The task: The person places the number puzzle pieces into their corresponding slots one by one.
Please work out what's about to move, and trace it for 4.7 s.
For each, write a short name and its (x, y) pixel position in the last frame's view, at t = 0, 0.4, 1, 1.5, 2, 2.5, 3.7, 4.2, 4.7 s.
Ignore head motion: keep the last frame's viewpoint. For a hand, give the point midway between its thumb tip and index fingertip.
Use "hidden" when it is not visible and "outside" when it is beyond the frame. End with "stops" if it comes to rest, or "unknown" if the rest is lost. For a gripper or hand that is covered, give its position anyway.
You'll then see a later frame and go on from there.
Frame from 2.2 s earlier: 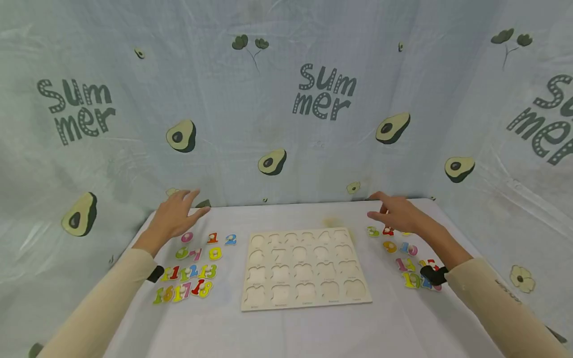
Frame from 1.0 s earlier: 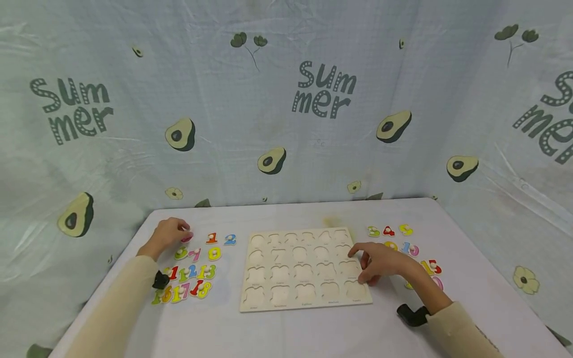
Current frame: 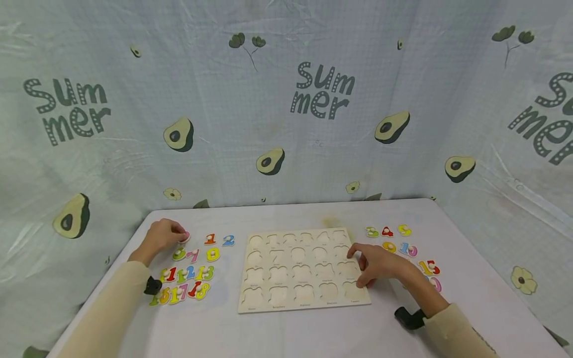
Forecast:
pink number 0 puzzle piece: (184, 239) (188, 233) (217, 223) (240, 225) (253, 230) (259, 237) (257, 242) stops
left hand: (182, 237) (187, 232) (214, 224) (237, 226) (250, 231) (256, 237) stops

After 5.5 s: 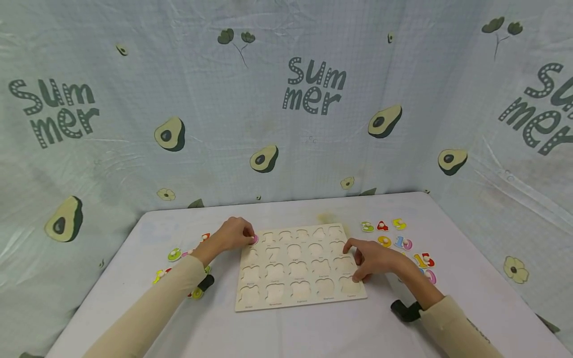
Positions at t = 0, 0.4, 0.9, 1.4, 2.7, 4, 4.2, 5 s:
red number 1 puzzle piece: (205, 237) (205, 237) (205, 237) (205, 237) (205, 238) (222, 229) (230, 228) (254, 227)
left hand: (251, 240) (252, 239) (247, 230) (221, 223) (203, 238) (220, 229) (227, 229) (252, 226)

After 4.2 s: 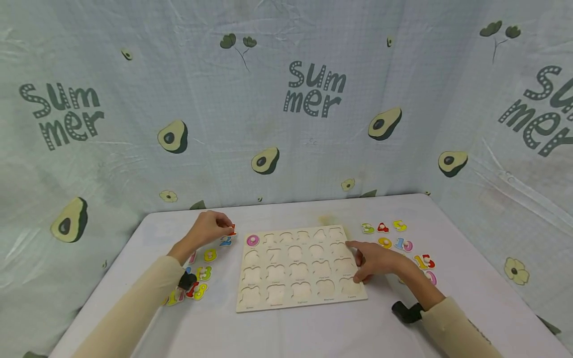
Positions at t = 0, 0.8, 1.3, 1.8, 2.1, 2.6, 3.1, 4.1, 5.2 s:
red number 1 puzzle piece: (231, 230) (255, 229) (267, 232) (270, 237) stops
left hand: (229, 230) (253, 228) (263, 231) (267, 236) (268, 238) (268, 240) (269, 239) (228, 231) (224, 239)

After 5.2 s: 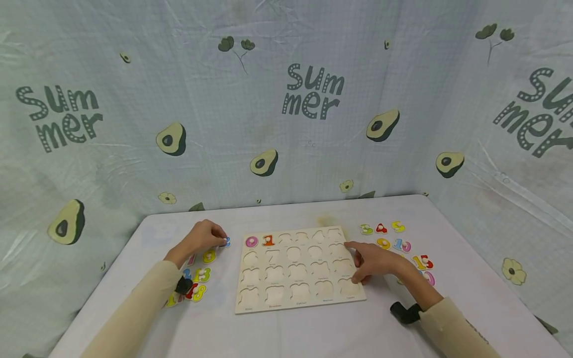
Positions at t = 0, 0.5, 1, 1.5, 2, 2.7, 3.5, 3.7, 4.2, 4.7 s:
blue number 2 puzzle piece: (226, 242) (225, 242) (228, 241) (231, 236) (242, 232) (265, 227) (283, 233) (285, 235) stops
left hand: (223, 241) (223, 241) (224, 240) (228, 236) (238, 231) (261, 226) (279, 232) (281, 234) stops

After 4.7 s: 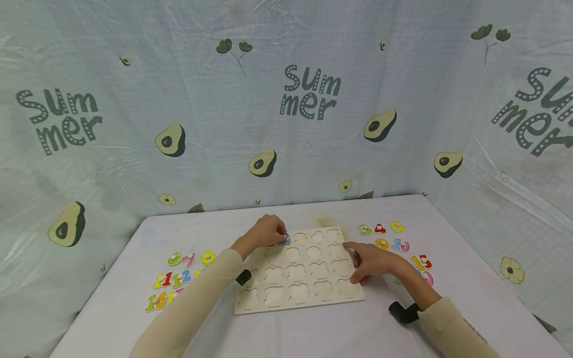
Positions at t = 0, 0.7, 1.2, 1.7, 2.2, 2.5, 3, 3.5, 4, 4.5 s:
left hand: (282, 238) (282, 238) (279, 234) (254, 240) (243, 254) (244, 263) (242, 280) (241, 285) stops
right hand: (342, 263) (342, 263) (342, 263) (341, 264) (341, 264) (342, 263) (341, 264) (342, 263) (342, 263) (352, 232)

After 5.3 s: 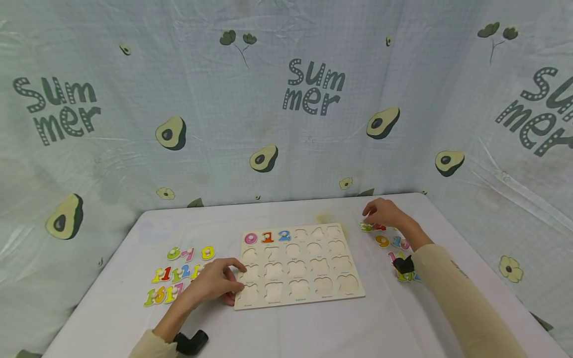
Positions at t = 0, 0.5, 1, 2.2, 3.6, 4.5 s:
green number 3 puzzle piece: (366, 227) (364, 225) (365, 226) (361, 222) (338, 219) (319, 223)
right hand: (360, 219) (360, 225) (360, 226) (357, 221) (335, 217) (315, 223)

